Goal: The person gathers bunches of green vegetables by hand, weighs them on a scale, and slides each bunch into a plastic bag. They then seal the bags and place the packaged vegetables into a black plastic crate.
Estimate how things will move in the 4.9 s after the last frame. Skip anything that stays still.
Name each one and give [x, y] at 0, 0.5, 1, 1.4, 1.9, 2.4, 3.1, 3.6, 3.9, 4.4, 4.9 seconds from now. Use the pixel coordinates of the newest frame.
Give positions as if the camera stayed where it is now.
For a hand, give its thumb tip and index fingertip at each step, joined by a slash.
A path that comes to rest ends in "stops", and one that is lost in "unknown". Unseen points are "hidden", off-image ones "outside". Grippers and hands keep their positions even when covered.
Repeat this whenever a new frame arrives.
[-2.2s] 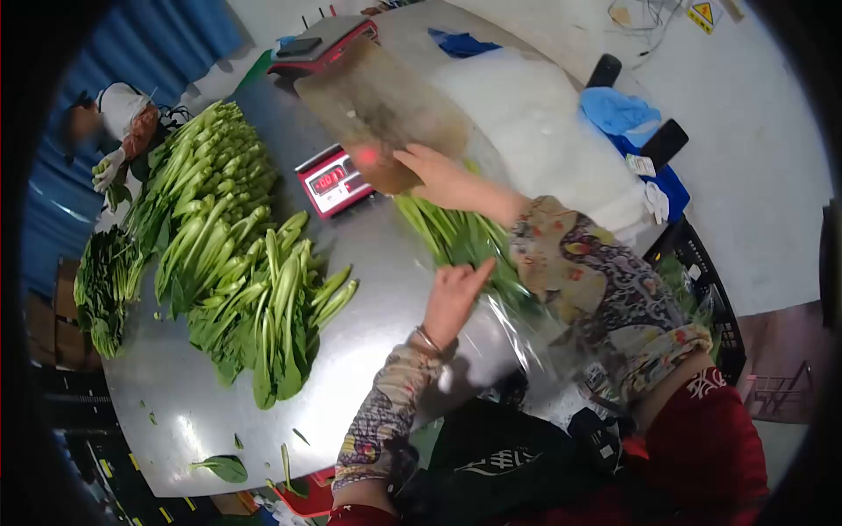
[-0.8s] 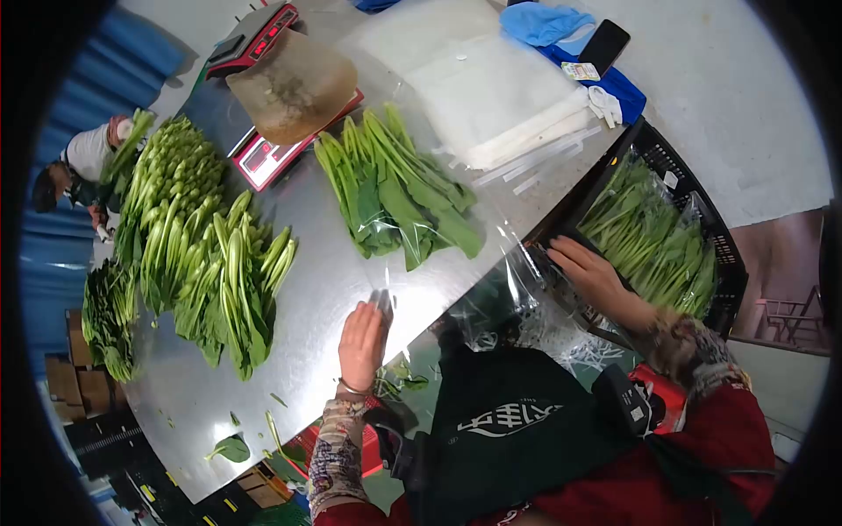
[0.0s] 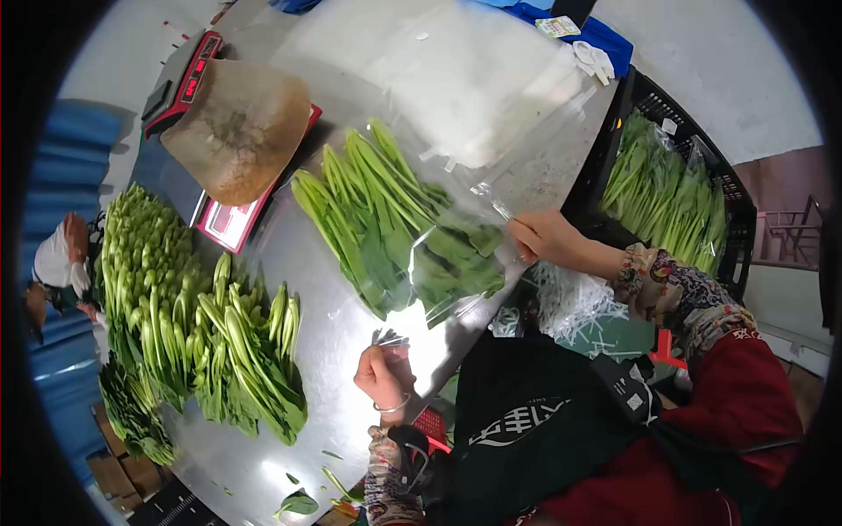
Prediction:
clear bag of leafy greens: [401, 230] [404, 223] [409, 231] [713, 186] [649, 183] hidden hidden hidden hidden hidden hidden
bunch of leafy greens: [257, 362] [257, 362] [257, 362] [257, 362] [257, 362] [255, 372] [250, 375] [295, 392] [294, 380] [157, 126] [186, 150]
left hand: [376, 349]/[380, 344] [406, 303]/[381, 271] [422, 291]/[373, 283] [669, 187]/[644, 159] [304, 323]/[327, 302] [254, 360]/[266, 349] [249, 348]/[255, 334] [288, 380]/[290, 359] [292, 368]/[293, 344] [173, 113]/[184, 114] [206, 290]/[193, 303]
right hand: [515, 228]/[526, 246] [483, 229]/[485, 182] [533, 149]/[504, 178] [760, 135]/[761, 139] [647, 107]/[628, 99] [211, 327]/[199, 312] [258, 362]/[235, 331] [299, 386]/[270, 362] [316, 370]/[284, 341] [199, 132]/[201, 88] [185, 223]/[181, 214]

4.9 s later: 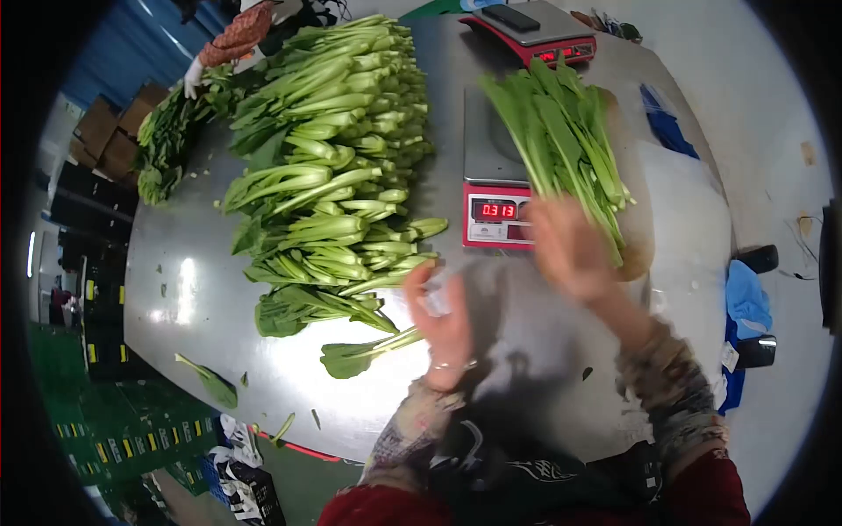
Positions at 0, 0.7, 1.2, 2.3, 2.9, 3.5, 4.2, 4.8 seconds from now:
brown flexible plastic sheet: [618, 197] [582, 214] [597, 209] [504, 393] [498, 422] [496, 399] [715, 428] [701, 452]
bunch of leafy greens: [563, 151] [563, 151] [563, 151] [502, 362] [493, 381] [530, 362] [756, 410] [745, 436]
single leafy green stalk: [368, 351] [423, 257] [506, 159] hidden hidden hidden hidden hidden
clear plastic bag: [684, 250] [684, 250] [684, 250] [684, 250] [684, 250] [684, 250] [684, 250] [678, 299]
left hand: [455, 275]/[424, 259] [469, 286]/[424, 257] [439, 164]/[450, 176] [345, 298]/[358, 322] [444, 363]/[425, 360] [478, 418]/[480, 413] [681, 372]/[686, 364] [675, 390]/[676, 385]
right hand: [527, 231]/[527, 211] [610, 229]/[616, 210] [655, 158]/[650, 166] [547, 409]/[549, 405] [552, 390]/[521, 379] [521, 395]/[462, 393] [721, 449]/[752, 414] [711, 475]/[741, 441]

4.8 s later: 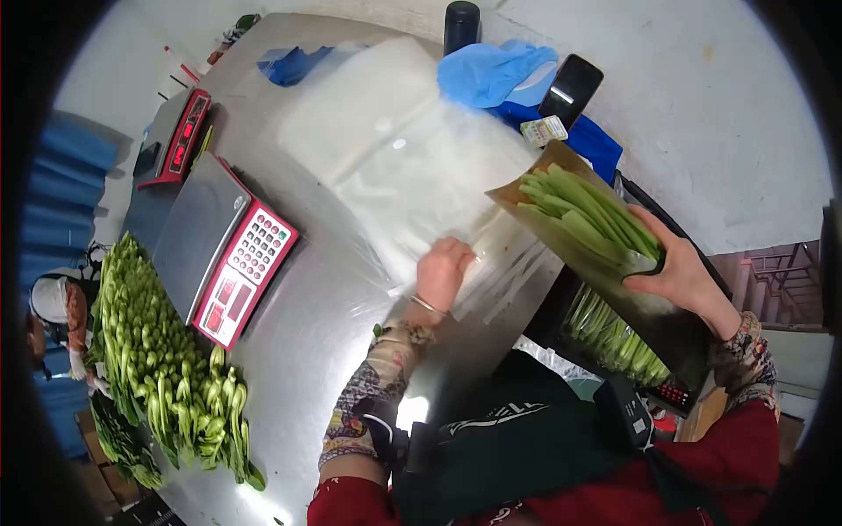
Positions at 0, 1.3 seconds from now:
brown flexible plastic sheet: [599, 263] [416, 320]
bunch of leafy greens: [595, 226] [384, 353]
clear plastic bag: [408, 171] [380, 319]
left hand: [474, 254]/[469, 250] [350, 365]/[356, 346]
right hand: [633, 284]/[634, 204] [451, 363]/[446, 285]

